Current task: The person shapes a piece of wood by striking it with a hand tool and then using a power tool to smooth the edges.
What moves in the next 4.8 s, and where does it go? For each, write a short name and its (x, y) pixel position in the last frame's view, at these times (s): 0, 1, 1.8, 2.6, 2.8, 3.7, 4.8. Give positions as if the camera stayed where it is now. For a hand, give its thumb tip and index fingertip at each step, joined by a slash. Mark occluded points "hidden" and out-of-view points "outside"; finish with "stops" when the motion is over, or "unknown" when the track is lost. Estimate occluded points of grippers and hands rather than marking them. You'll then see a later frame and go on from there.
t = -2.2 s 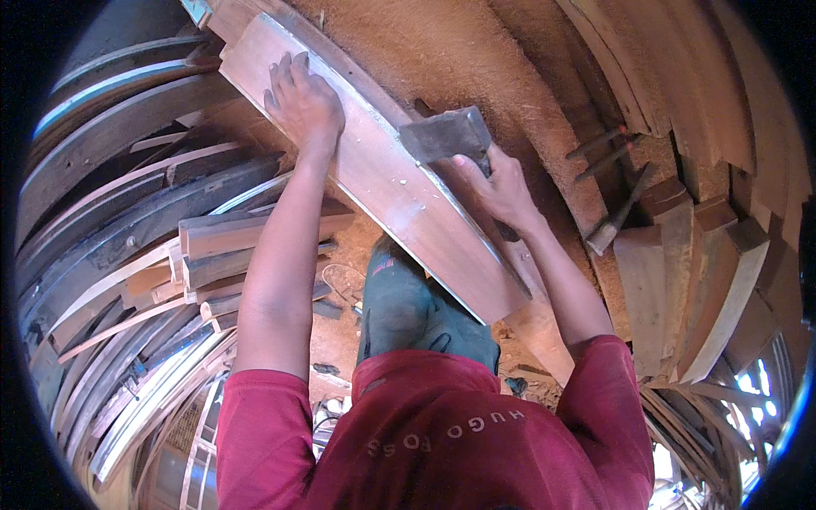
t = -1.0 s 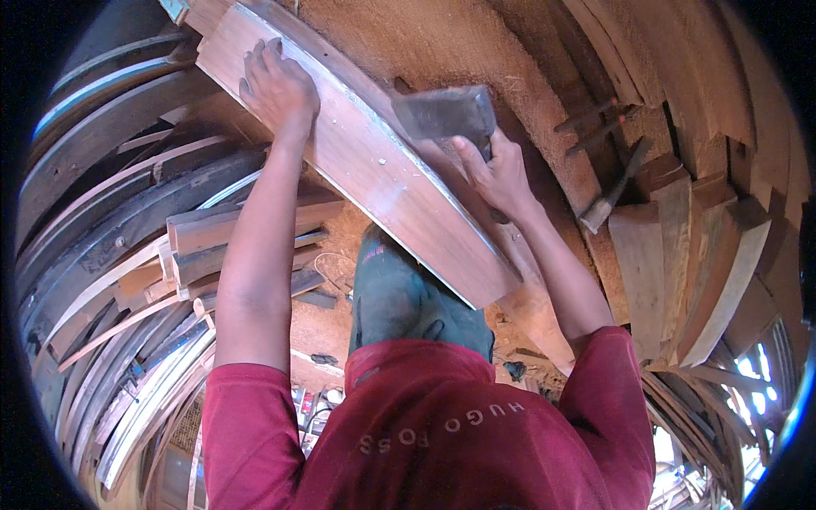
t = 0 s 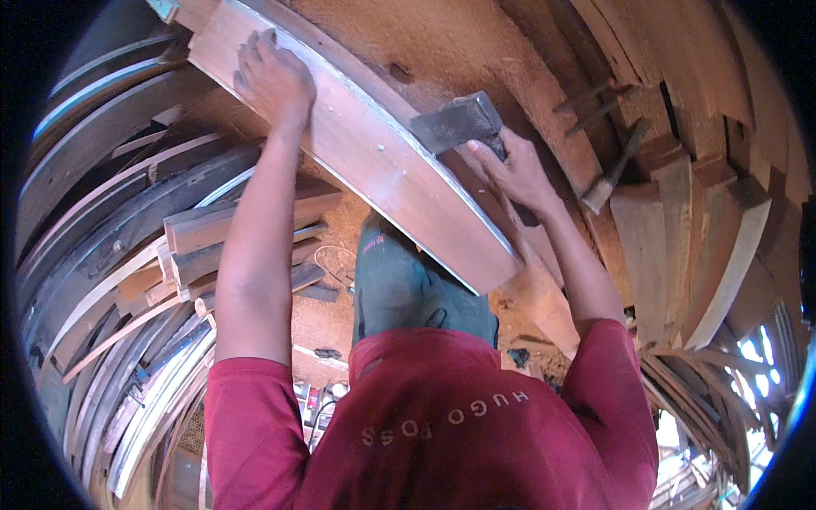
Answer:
light wooden plank: (357, 143) (357, 141) (396, 139) (385, 151) (365, 130) (342, 78) (342, 78)
metal hatchet: (482, 143) (480, 36) (504, 36) stops
orange electric planer: hidden (606, 355) (606, 355) (606, 355) (606, 355) (607, 328) (559, 307)
left hand: (284, 49)/(272, 31) (284, 48)/(269, 31) (335, 148)/(419, 123) (320, 156)/(407, 140) (293, 131)/(380, 107) (403, 289)/(393, 279) (396, 224)/(401, 213)
right hand: (471, 146)/(478, 130) (467, 47)/(478, 19) (551, 334)/(558, 331) (463, 321)/(466, 317) (475, 322)/(480, 318) (600, 345)/(604, 345) (580, 338)/(567, 321)

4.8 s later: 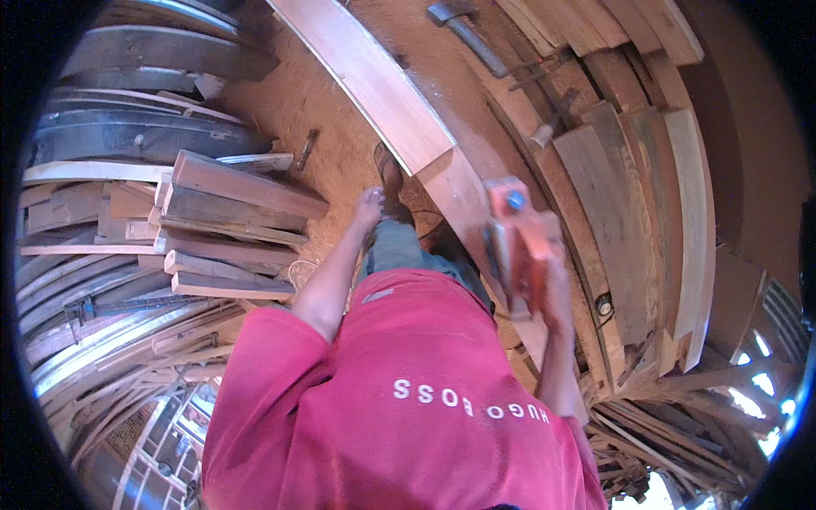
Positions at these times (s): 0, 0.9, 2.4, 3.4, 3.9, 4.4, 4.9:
orange electric planer: (519, 245) (391, 138) (407, 143) (283, 14) outside (395, 138) (383, 125)
black power cord: (433, 219) hidden (347, 247) (368, 126) (299, 92) (347, 231) (367, 257)
left hand: (369, 191)/(374, 188) (333, 242)/(336, 243) (410, 243)/(415, 227) (379, 155)/(371, 149) (305, 141)/(300, 140) (339, 260)/(325, 255) (341, 261)/(327, 259)
right hand: (544, 258)/(529, 255) (401, 147)/(408, 152) (417, 155)/(420, 157) outside/(285, 9) outside (395, 143)/(397, 138) (387, 124)/(391, 137)

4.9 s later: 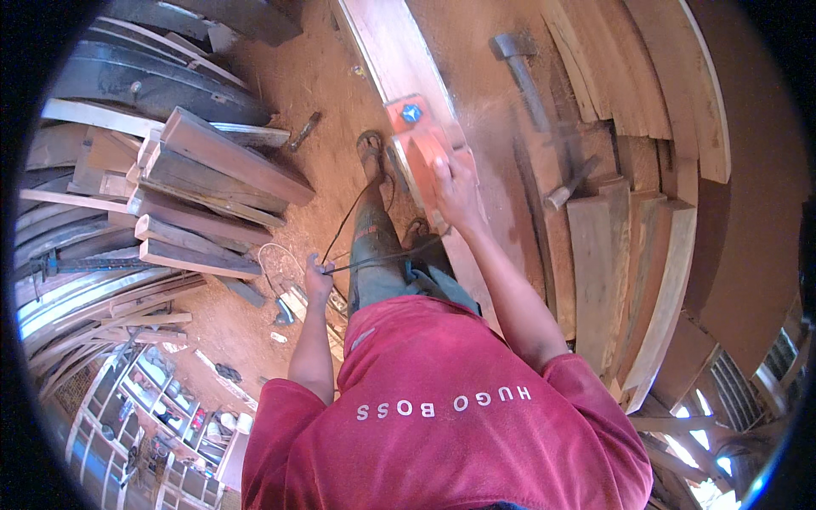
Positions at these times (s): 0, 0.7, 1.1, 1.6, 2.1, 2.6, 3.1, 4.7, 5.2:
orange electric planer: (428, 153) outside outside (453, 142) (434, 83) outside (393, 15) outside (468, 203)
black power cord: (357, 263) (345, 129) (327, 57) (348, 234) (354, 221) (354, 70) (346, 153) (368, 48) (360, 259)
left hand: (332, 262)/(317, 255) (324, 180)/(310, 172) (320, 122)/(308, 116) (324, 224)/(313, 210) (318, 228)/(307, 216) (314, 139)/(315, 137) (264, 180)/(282, 183) (396, 113)/(373, 96) (325, 217)/(335, 229)
right hand: (438, 159)/(432, 168) outside outside (471, 153)/(468, 168) (455, 86)/(452, 105) outside (399, 1)/(401, 8) outside (478, 224)/(472, 216)

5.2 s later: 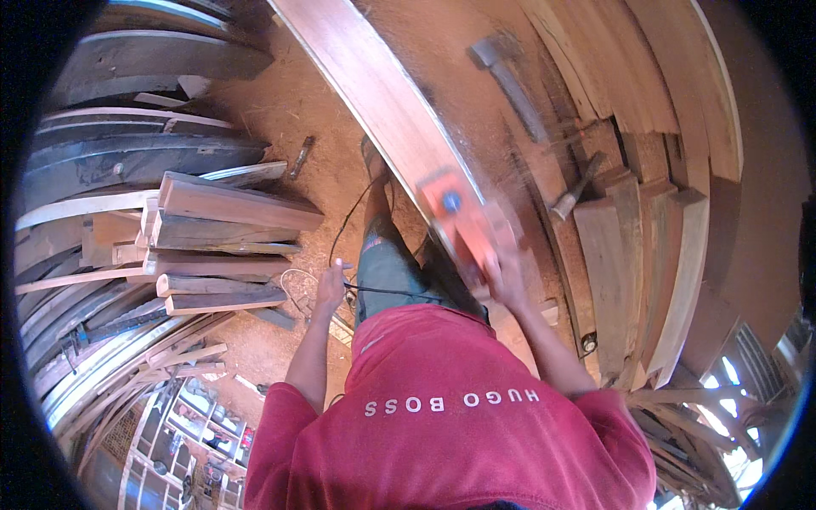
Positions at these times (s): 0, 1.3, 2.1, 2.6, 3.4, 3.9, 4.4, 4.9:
metal hatchet: (507, 83) (507, 83) (507, 83) (507, 83) (507, 83) (507, 83) (498, 85) (654, 222)
orange electric planer: (469, 232) outside (465, 254) (372, 116) outside (479, 172) (454, 407) (385, 381)
black power cord: (376, 291) (331, 76) (386, 306) (353, 259) (298, 102) (374, 128) (573, 444) (573, 444)
left hand: (334, 259)/(346, 265) (379, 150)/(359, 140) (342, 277)/(354, 287) (298, 256)/(320, 265) (258, 170)/(291, 174) (354, 128)/(355, 113) (493, 96)/(522, 96) (638, 243)/(665, 246)
right hand: (481, 255)/(476, 242) outside (478, 280)/(474, 276) (375, 125)/(380, 134) outside (479, 195)/(494, 179) (467, 423)/(460, 417) (406, 405)/(394, 395)

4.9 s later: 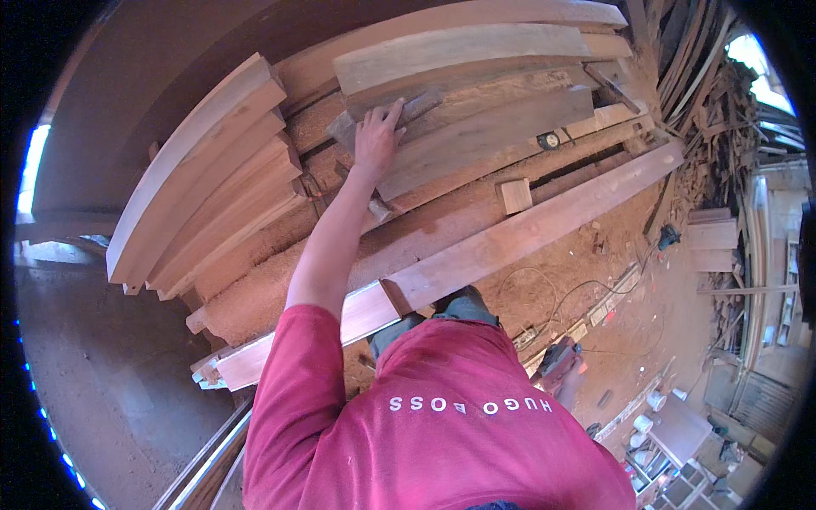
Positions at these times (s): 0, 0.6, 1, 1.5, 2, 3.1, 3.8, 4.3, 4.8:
light wooden plank: (347, 319) (315, 332) (331, 319) (314, 338) (205, 312) (329, 321) (322, 316) (330, 331) (314, 346)
metal hatchet: (383, 119) (409, 128) stops
orange electric planer: (557, 365) (558, 364) (568, 384) (539, 381) (541, 375) (543, 387) (576, 227) (541, 180) (527, 180)
left hand: (411, 129)/(407, 96) (299, 338)/(292, 364) (272, 314)/(287, 339) (267, 350)/(266, 352) (233, 343)/(177, 329) (320, 352)/(323, 309) (380, 310)/(389, 309) (397, 354)/(402, 349) (357, 377)/(361, 359)
right hand: (586, 357)/(579, 359) (577, 362)/(572, 363) (575, 380)/(568, 387) (554, 381)/(552, 379) (555, 371)/(557, 382) (562, 380)/(555, 389) (595, 215)/(595, 210) (557, 170)/(557, 168) (540, 169)/(538, 166)

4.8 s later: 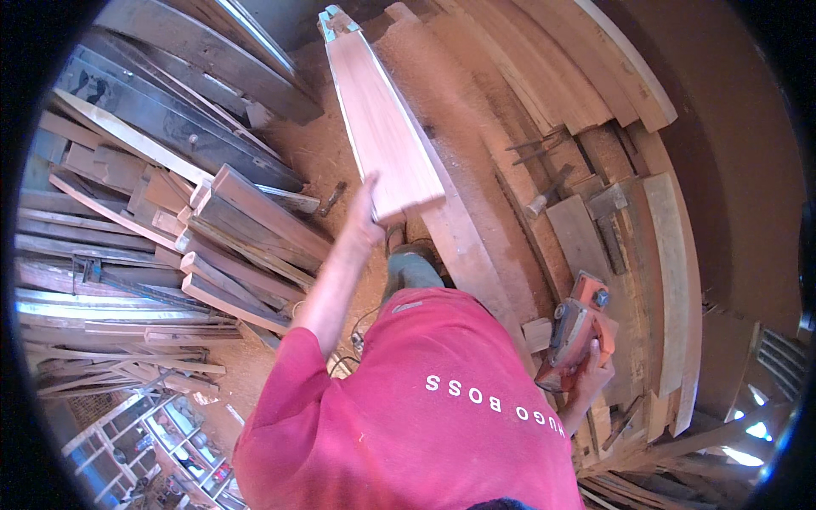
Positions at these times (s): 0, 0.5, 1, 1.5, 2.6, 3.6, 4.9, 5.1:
light wooden plank: (380, 125) (362, 50) (370, 54) (399, 135) stops
orange electric planer: (580, 331) (579, 327) (579, 320) (562, 291) (427, 206) (351, 56) (408, 165) (381, 111)
black power cord: (475, 380) (475, 380) (475, 380) (475, 380) hidden (407, 206) (381, 283) (380, 249)
left hand: (375, 170)/(388, 175) (308, 95)/(332, 76) (304, 89)/(332, 70) (401, 191)/(413, 195) (372, 258)/(374, 261) (393, 202)/(398, 199) (347, 282)/(341, 275) (343, 263)/(337, 256)
right hand: (594, 342)/(592, 340) (595, 338)/(592, 338) (596, 330)/(592, 332) (579, 297)/(575, 312) (431, 221)/(437, 224) (347, 53)/(356, 56) (413, 172)/(418, 182) (382, 112)/(387, 120)

